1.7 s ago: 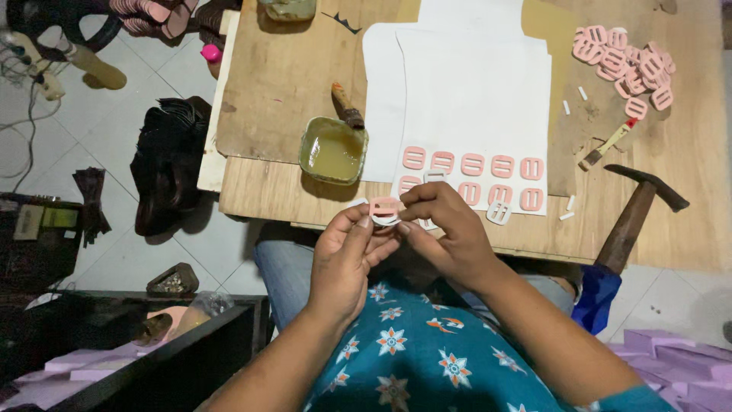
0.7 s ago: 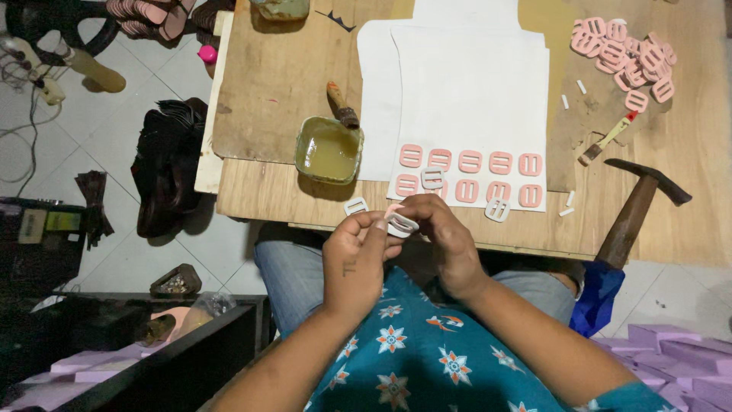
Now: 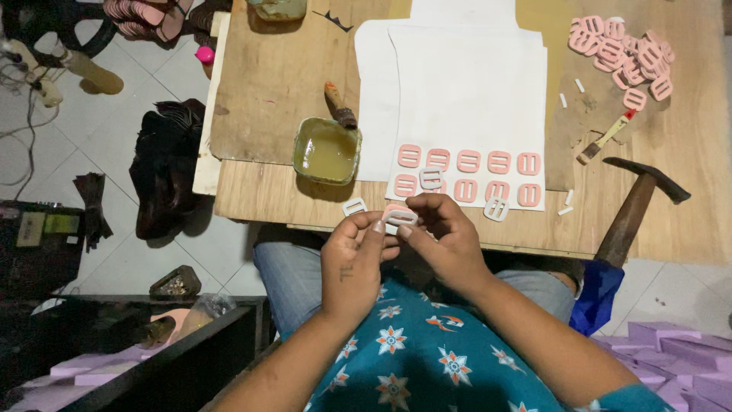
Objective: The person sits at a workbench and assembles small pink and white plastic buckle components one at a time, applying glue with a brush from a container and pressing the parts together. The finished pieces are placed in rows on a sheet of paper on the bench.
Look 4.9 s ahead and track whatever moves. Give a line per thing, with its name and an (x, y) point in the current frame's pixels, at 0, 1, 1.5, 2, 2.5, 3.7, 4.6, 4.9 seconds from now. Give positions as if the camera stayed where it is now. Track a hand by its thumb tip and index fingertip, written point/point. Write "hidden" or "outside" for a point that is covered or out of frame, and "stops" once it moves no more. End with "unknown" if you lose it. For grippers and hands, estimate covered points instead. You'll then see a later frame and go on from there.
pink and white buckle piece: (399, 217) (402, 224) (402, 223) (400, 230) (409, 236) (403, 227) (397, 227) (402, 223)
left hand: (379, 223)/(387, 218) (388, 225)/(396, 213) (390, 224)/(398, 215) (389, 224)/(395, 222) (401, 230)/(403, 232) (389, 218)/(398, 221) (382, 219)/(391, 222) (370, 215)/(390, 218)
right hand: (406, 230)/(410, 205) (407, 236)/(411, 211) (417, 238)/(419, 217) (415, 242)/(414, 220) (424, 228)/(423, 207) (412, 244)/(415, 228) (411, 246)/(407, 229) (411, 242)/(410, 225)

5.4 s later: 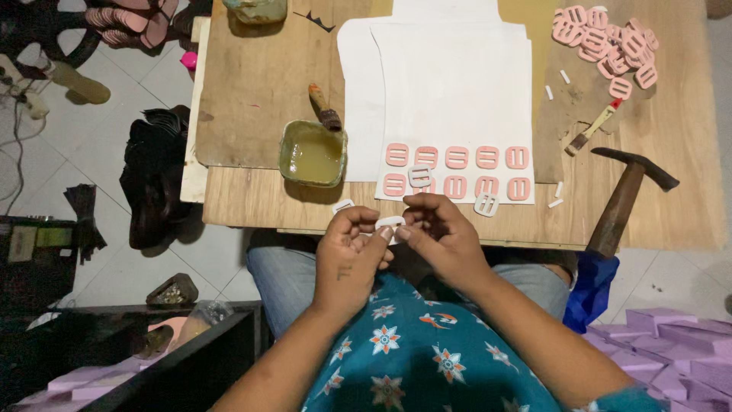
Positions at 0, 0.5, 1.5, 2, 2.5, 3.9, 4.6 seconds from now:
pink and white buckle piece: (390, 228) (395, 230) (407, 225) (432, 217) (426, 172) (400, 126) (398, 126)
left hand: (385, 231)/(378, 217) (379, 229)/(380, 213) (390, 241)/(381, 212) (356, 225)/(352, 213) (267, 183)/(260, 174) (272, 168)/(265, 162) (272, 168)/(264, 162)
right hand: (405, 234)/(407, 205) (409, 235)/(413, 223) (421, 224)/(418, 213) (443, 209)/(432, 205) (442, 166)/(439, 158) (408, 111)/(417, 103) (406, 114)/(419, 106)

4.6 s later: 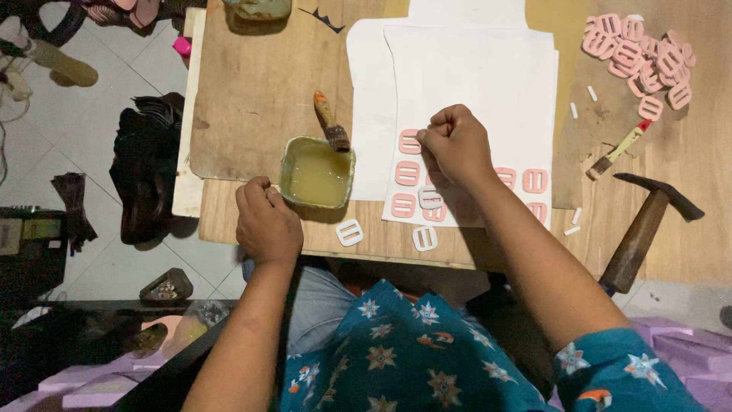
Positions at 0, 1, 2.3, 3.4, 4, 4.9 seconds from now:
pink and white buckle piece: (424, 238) (424, 238) (447, 146) stops
right hand: (422, 134)/(436, 124) (407, 149)/(410, 139) (464, 141)/(466, 139) (458, 138)/(459, 141) (456, 140)/(460, 137) (361, 276)/(346, 249)

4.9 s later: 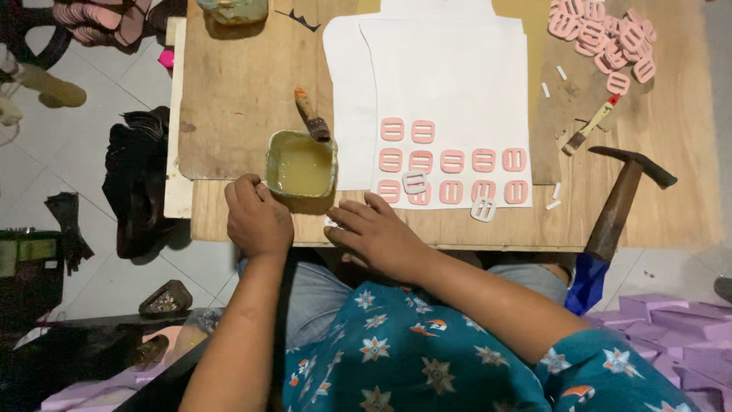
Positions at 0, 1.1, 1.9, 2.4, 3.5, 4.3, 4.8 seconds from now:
pink and white buckle piece: (334, 222) (461, 129) (454, 131) stops
pink and white buckle piece: (414, 183) (414, 183) (414, 183) (414, 183) (414, 183) (457, 182) (503, 139)
right hand: (348, 259)/(331, 233) (469, 118)/(464, 116) (459, 120)/(453, 120) (457, 120)/(452, 117) (439, 159)/(449, 137) (457, 197)/(464, 183) (517, 134)/(519, 132)

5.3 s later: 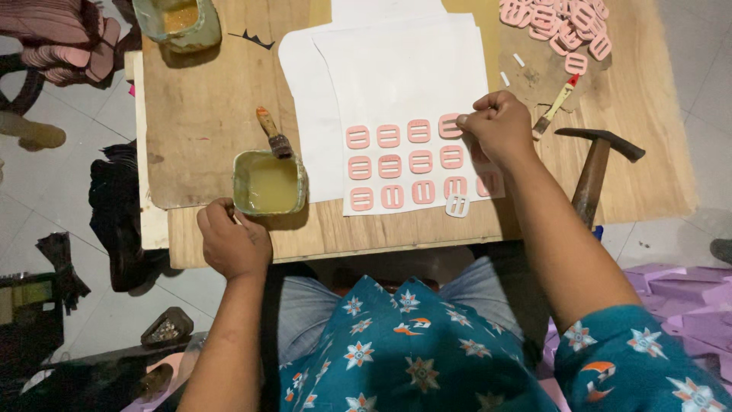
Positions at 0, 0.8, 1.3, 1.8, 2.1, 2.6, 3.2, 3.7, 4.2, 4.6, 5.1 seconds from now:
pink and white buckle piece: (456, 206) (456, 206) (456, 206) (457, 209) (467, 191) (483, 119) (508, 118) (491, 172) (478, 171) (484, 133) (484, 119)
left hand: (239, 212)/(230, 204) (239, 211)/(230, 204) (239, 211)/(230, 204) (240, 213)/(231, 204) (241, 212)/(231, 207) (241, 214)/(232, 206) (237, 218)/(222, 209) (426, 246)/(425, 235) (478, 164)/(480, 154) (493, 146)/(503, 96) (484, 129)/(488, 93)
right hand: (462, 119)/(476, 106) (459, 120)/(475, 109) (455, 122)/(470, 120) (452, 224)/(462, 201) (481, 191)/(485, 183) (495, 118)/(496, 119) (523, 122)/(518, 106) (514, 170)/(506, 158) (502, 170)/(502, 164) (508, 130)/(506, 134) (518, 117)/(518, 116)

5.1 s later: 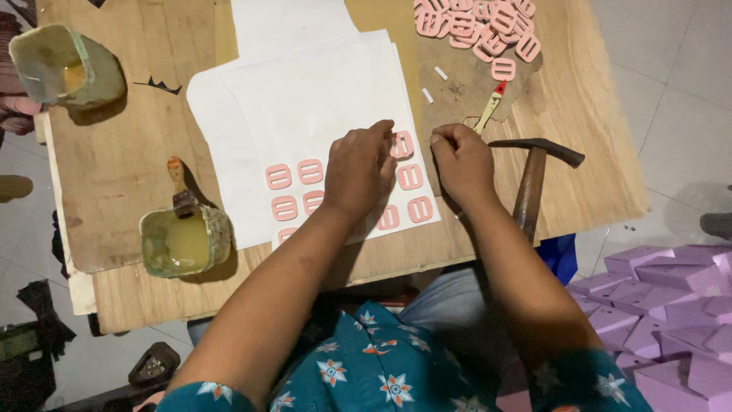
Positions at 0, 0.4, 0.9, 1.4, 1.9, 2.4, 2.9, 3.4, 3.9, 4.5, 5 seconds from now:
left hand: (393, 161)/(389, 123) (394, 155)/(391, 118) (397, 157)/(394, 122) (396, 155)/(393, 125) (397, 151)/(394, 127) (365, 138)/(357, 115) (371, 168)/(372, 155) (355, 156)/(344, 127) (357, 148)/(349, 134) (364, 151)/(344, 140) (364, 153)/(345, 142)
right hand: (437, 138)/(439, 136) (436, 142)/(438, 137) (436, 141)/(438, 138) (434, 143)/(437, 138) (416, 154)/(416, 145) (409, 160)/(407, 151) stops

